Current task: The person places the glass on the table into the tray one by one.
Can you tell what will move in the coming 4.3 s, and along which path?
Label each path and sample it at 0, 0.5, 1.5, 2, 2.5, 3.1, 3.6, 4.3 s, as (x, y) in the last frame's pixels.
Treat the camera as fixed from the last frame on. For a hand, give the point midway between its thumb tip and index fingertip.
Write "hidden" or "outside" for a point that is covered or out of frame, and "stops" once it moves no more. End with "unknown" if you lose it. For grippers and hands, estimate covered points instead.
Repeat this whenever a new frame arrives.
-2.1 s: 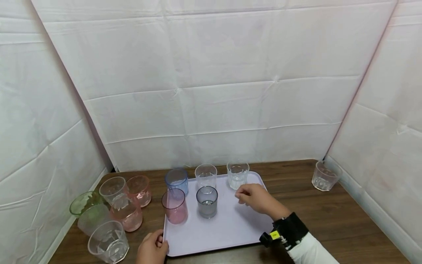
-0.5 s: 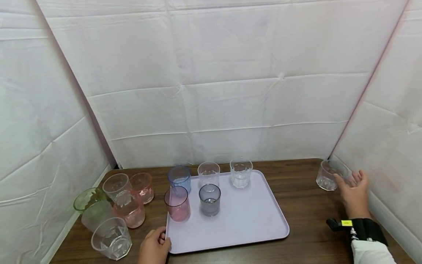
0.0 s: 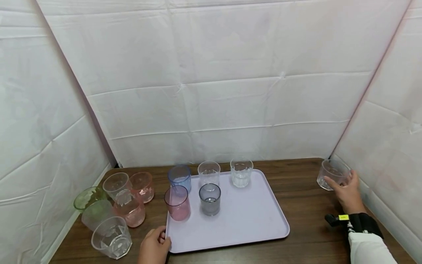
clear faceted glass: (332, 175) (330, 176) (306, 170) (261, 179) (244, 188) (240, 193) stops
right hand: (337, 172) (332, 171) (305, 164) (260, 174) (243, 185) (241, 190) (243, 194) (279, 189)

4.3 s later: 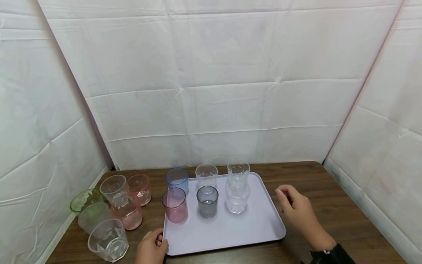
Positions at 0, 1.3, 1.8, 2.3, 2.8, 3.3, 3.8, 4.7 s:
clear faceted glass: (109, 241) (109, 241) (109, 241) (109, 241) (109, 240) (114, 241) (138, 227) (169, 232)
right hand: (276, 190) (278, 219) stops

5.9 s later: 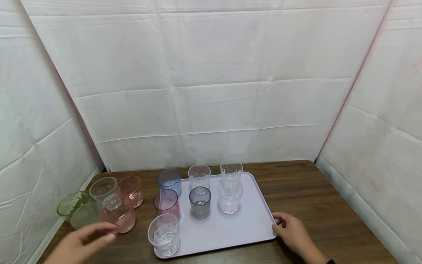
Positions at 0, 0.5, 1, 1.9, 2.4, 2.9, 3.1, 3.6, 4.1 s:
frosted glass: (88, 217) (88, 217) (88, 217) (89, 218) (83, 221) (71, 206) (90, 197) (176, 200) (203, 219)
left hand: (120, 227) (61, 213) (74, 214) (91, 209) (88, 209) (75, 196) (94, 188) (181, 193) (210, 212)

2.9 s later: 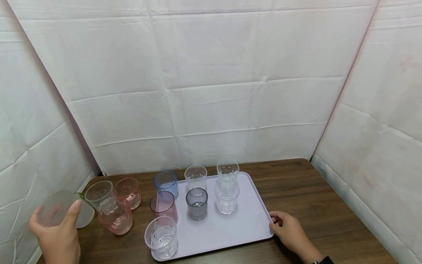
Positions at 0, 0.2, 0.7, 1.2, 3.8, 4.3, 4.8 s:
frosted glass: (66, 210) (85, 202) (173, 202) (200, 220) (200, 228) stops
green glass: (80, 197) (80, 197) (80, 197) (80, 197) (80, 197) (72, 208) (71, 209)
left hand: (70, 201) (90, 192) (177, 195) (207, 213) (59, 208) (74, 203) (76, 199)

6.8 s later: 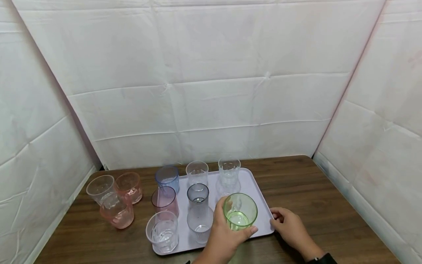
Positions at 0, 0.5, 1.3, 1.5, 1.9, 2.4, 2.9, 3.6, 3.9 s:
light pink glass: (117, 210) (117, 210) (117, 210) (117, 210) (117, 210) (117, 210) (121, 209) (127, 184) hidden

